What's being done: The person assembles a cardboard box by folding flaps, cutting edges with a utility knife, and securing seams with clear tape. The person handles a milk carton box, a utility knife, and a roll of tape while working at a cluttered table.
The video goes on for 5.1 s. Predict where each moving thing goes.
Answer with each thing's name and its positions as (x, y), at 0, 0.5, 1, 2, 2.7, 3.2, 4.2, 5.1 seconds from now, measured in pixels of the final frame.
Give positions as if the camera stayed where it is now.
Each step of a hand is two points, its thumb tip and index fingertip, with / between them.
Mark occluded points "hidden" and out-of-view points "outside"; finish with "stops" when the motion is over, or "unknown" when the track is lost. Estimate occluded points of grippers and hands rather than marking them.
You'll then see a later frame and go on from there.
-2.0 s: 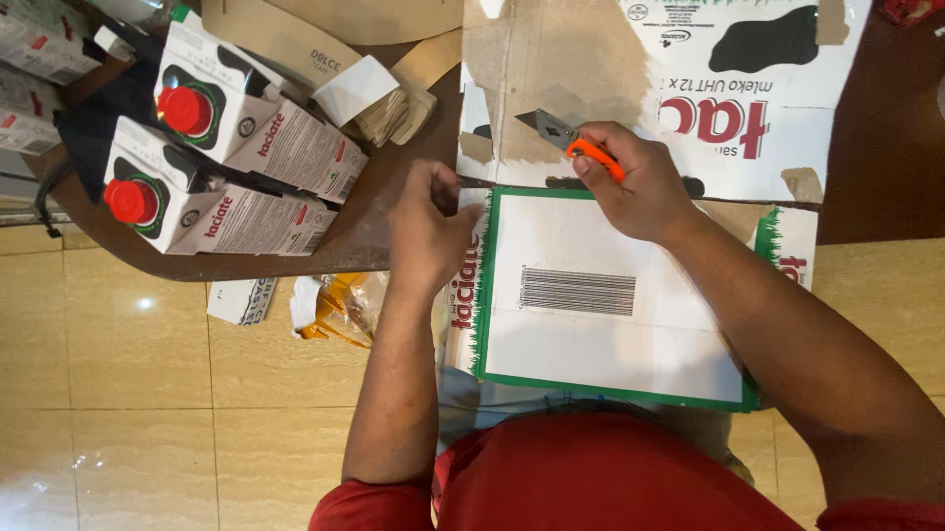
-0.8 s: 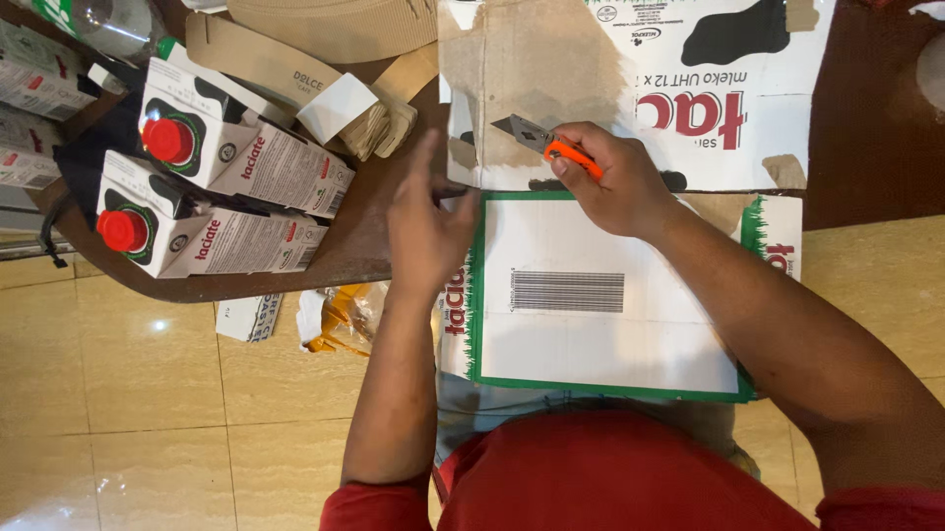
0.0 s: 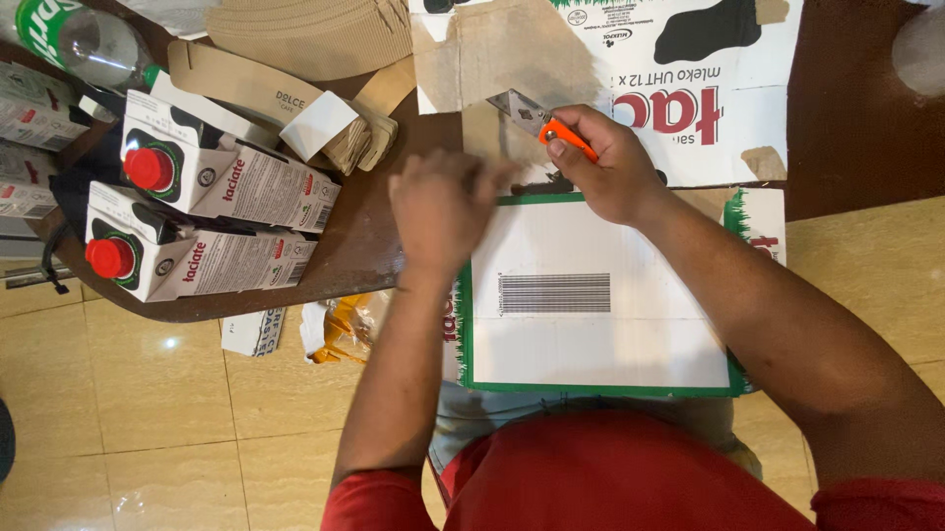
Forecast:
printed cardboard milk box: (605, 180) (602, 172) (605, 171) (609, 172) (586, 158) (569, 146) (585, 144) (568, 145)
orange utility knife: (546, 125) (547, 127) (544, 128) (543, 135) (888, 105) (874, 68) (920, 79) (815, 116)
left hand: (493, 170)/(470, 165) (471, 141)/(424, 68) (454, 90)/(428, 53) (462, 125)/(443, 128) (449, 127)/(439, 127) (439, 138)/(420, 157) (450, 140)/(430, 156) (724, 165)/(725, 115)
right hand: (553, 144)/(543, 129) (552, 146)/(544, 135) (548, 148)/(541, 138) (547, 154)/(542, 141) (877, 141)/(890, 79) (817, 102)/(855, 66) (770, 64)/outside (814, 126)/(803, 109)

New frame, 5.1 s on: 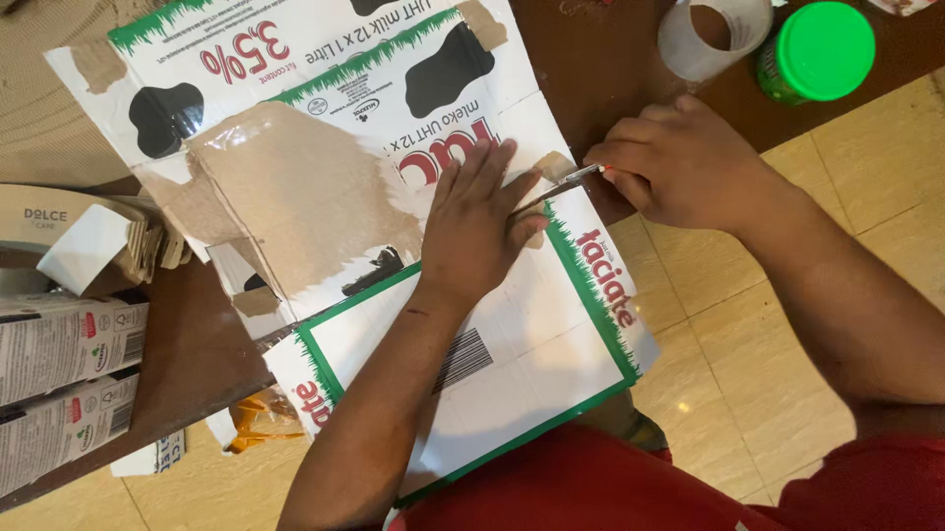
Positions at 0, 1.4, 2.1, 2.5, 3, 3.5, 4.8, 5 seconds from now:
printed cardboard milk box: (391, 236) (392, 237) (391, 246) (385, 240) (390, 244) (393, 245) (406, 217) (393, 188)
orange utility knife: (602, 170) (662, 95) (686, 90) stops
left hand: (545, 223)/(533, 174) (546, 222)/(532, 174) (548, 222)/(507, 170) (546, 224)/(508, 168) (534, 221)/(518, 162) (479, 228)/(509, 166) (382, 133)/(414, 100) (88, 312)/outside
right hand: (609, 174)/(595, 160) (666, 114)/(656, 81) (519, 166)/(512, 157) (597, 176)/(585, 164) (639, 305)/(617, 245) (645, 351)/(602, 311) (537, 232)/(558, 207) (534, 230)/(564, 188)

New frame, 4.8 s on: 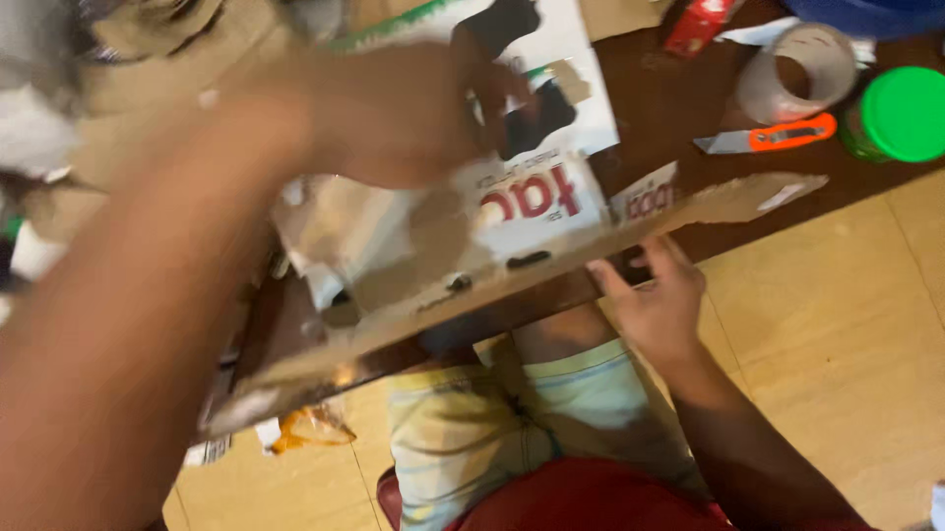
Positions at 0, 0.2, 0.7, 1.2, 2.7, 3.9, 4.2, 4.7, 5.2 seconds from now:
printed cardboard milk box: (465, 236) (456, 207) (459, 208) (468, 215) (475, 227) (491, 273) (492, 272) (534, 313) (553, 322)
left hand: (464, 161)/(495, 129) (206, 325)/(136, 261) (377, 366)/(306, 342) (365, 340)/(345, 313) (361, 314)/(315, 262) (339, 346)/(338, 329) (322, 325)/(344, 309) (332, 320)/(348, 300) (341, 317)/(347, 298)
right hand: (597, 262)/(621, 239) (593, 260)/(629, 221) (591, 259)/(623, 209) (593, 250)/(616, 237) (664, 152)/(648, 126) (649, 215)/(650, 205) (645, 217)/(652, 206) (647, 206)/(659, 196) (641, 201)/(657, 190)

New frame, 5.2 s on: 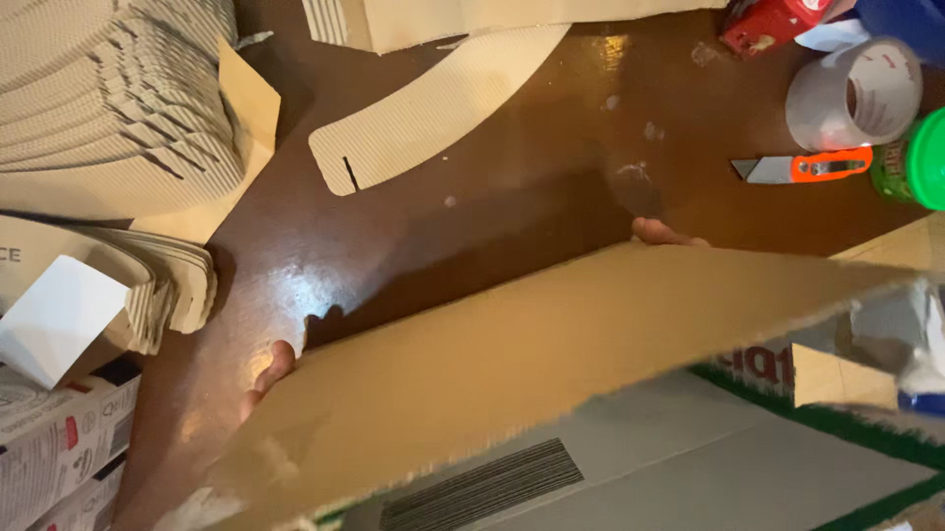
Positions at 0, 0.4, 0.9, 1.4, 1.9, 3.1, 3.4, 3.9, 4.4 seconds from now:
printed cardboard milk box: (546, 383) (518, 397) (510, 429) (486, 382) (470, 317) (465, 269) (498, 261) (474, 303) (484, 305)
left hand: (263, 372)/(271, 332) (282, 395)/(249, 338) (277, 418)/(241, 358) (298, 416)/(260, 358) (329, 456)/(297, 411) outside (601, 460)/(601, 343) (571, 473)/(553, 431) (573, 453)/(538, 440)
right hand: (654, 230)/(671, 217) (641, 224)/(657, 202) (639, 270)/(647, 236) (616, 303)/(619, 262) (605, 319)/(604, 272) (611, 268)/(607, 209) (595, 308)/(575, 249) (583, 312)/(608, 183) (582, 297)/(613, 158)

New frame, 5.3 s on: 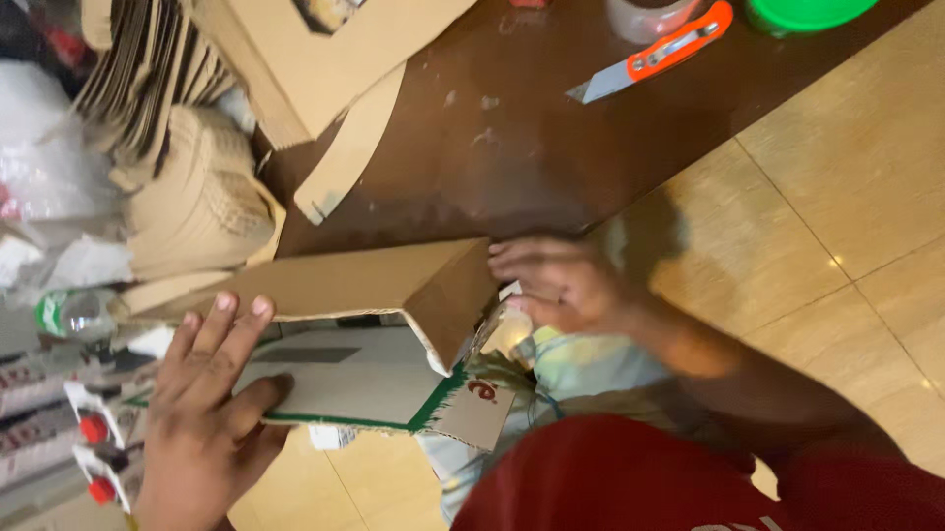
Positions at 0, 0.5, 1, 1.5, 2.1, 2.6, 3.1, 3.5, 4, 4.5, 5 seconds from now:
printed cardboard milk box: (347, 339) (363, 302) (369, 282) (370, 283) (373, 267) (388, 271) (371, 260) (368, 249) (348, 244) (350, 238) (384, 233)
left hand: (281, 416)/(281, 382) (333, 371)/(250, 350) (428, 411)/(325, 378) (406, 390)/(329, 372) (407, 384)/(327, 373) (403, 385)/(333, 371) (403, 370)/(335, 364) (410, 364)/(341, 347) (400, 357)/(328, 348) (402, 349)/(332, 335) (414, 371)/(328, 354)
right hand: (514, 315)/(495, 268) (486, 396)/(461, 291) (447, 391)/(421, 319) (422, 395)/(415, 352) (424, 378)/(427, 351) (427, 378)/(431, 343) (419, 371)/(427, 336) (420, 367)/(427, 330) (413, 356)/(424, 315) (408, 356)/(425, 314) (436, 364)/(466, 328)

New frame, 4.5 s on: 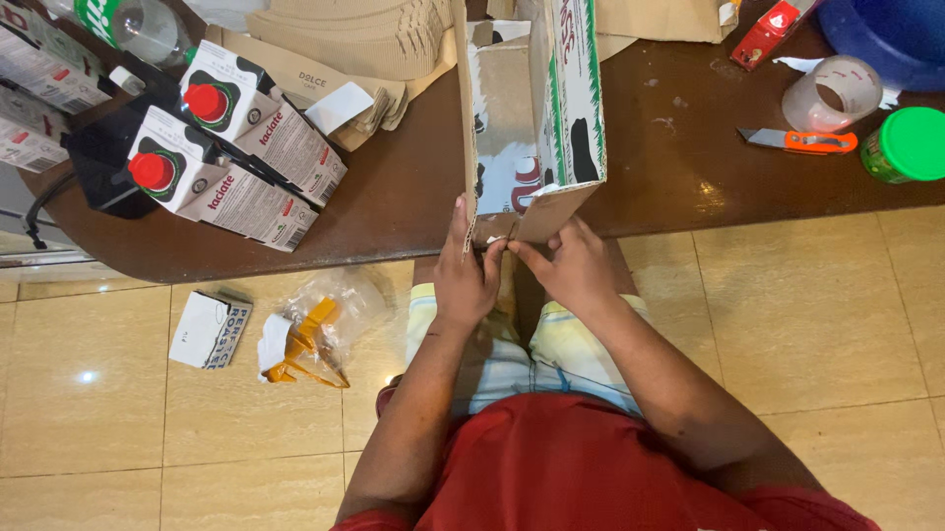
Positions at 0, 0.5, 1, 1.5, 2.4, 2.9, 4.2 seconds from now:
printed cardboard milk box: (527, 121) (561, 129) (516, 118) (530, 129) (522, 128) (523, 128) (559, 117)
left hand: (501, 243)/(456, 199) (505, 265)/(451, 211) (504, 254)/(459, 217) (508, 249)/(468, 208) (503, 241)/(467, 192) (505, 242)/(468, 194) (466, 251)/(456, 208)
right hand: (512, 247)/(541, 219) (533, 264)/(565, 248) (519, 264)/(558, 203) (518, 259)/(567, 195) (510, 241)/(551, 190) (510, 242)/(550, 193) (533, 248)/(579, 190)

